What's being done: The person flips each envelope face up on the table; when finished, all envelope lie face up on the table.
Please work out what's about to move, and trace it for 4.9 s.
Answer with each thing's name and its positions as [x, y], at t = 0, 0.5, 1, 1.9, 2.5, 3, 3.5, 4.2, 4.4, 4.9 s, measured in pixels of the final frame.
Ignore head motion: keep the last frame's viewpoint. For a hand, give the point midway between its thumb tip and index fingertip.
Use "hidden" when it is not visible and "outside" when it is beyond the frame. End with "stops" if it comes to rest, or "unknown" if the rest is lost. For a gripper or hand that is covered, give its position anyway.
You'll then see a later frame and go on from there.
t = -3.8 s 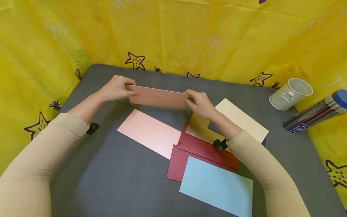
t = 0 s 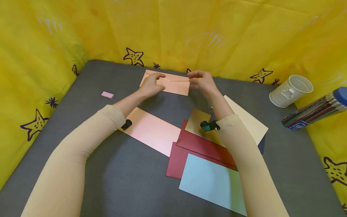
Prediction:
light blue envelope: [215, 183] [215, 183] [215, 183] [216, 183] [216, 174] [211, 156] [198, 127] [187, 107] [187, 101] [184, 93]
left hand: [163, 81] [192, 114] [199, 157] [190, 161] [191, 149] [190, 132] [174, 108] [156, 94] [155, 92] [153, 87]
right hand: [187, 77] [199, 92] [205, 123] [207, 163] [208, 153] [204, 136] [212, 118] [216, 104] [216, 99] [214, 98]

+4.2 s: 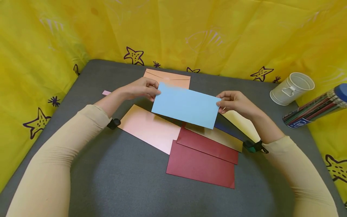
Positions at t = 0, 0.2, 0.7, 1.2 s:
light blue envelope: [186, 105] [186, 99] [183, 92] [183, 88]
left hand: [155, 92] [155, 91] [153, 85] [152, 82]
right hand: [216, 102] [215, 97] [213, 96] [212, 90]

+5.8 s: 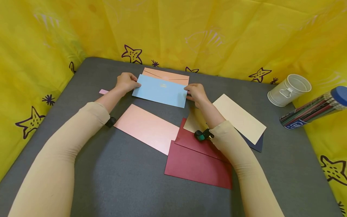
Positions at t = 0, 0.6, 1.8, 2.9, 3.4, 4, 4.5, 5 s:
light pink envelope: [147, 128] [147, 128] [147, 128] [147, 128] [147, 128] [146, 127] [144, 122] [152, 114]
left hand: [135, 82] [135, 84] [137, 83] [157, 120] [152, 123] [149, 118] [145, 109] [142, 100]
right hand: [184, 86] [183, 87] [182, 85] [165, 116] [165, 124] [166, 124] [166, 117] [175, 106]

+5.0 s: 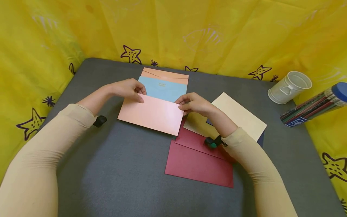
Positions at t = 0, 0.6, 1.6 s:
light pink envelope: [151, 113] [167, 104] [176, 83]
left hand: [141, 99] [142, 90] [144, 79]
right hand: [175, 106] [192, 98] [204, 89]

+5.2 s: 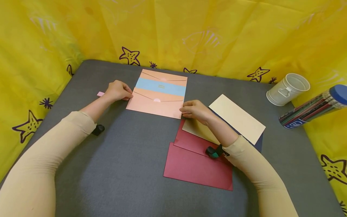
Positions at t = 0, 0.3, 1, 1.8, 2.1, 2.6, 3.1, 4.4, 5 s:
cream envelope: [237, 119] [237, 119] [237, 119] [237, 119] [237, 119] [237, 119] [237, 119] [240, 119] [237, 110]
left hand: [128, 95] [129, 91] [159, 87] [184, 105] [180, 127] [172, 146] [190, 126] [217, 109] [209, 96]
right hand: [180, 107] [181, 104] [196, 97] [205, 99] [204, 108] [195, 125] [215, 108] [261, 129] [259, 116]

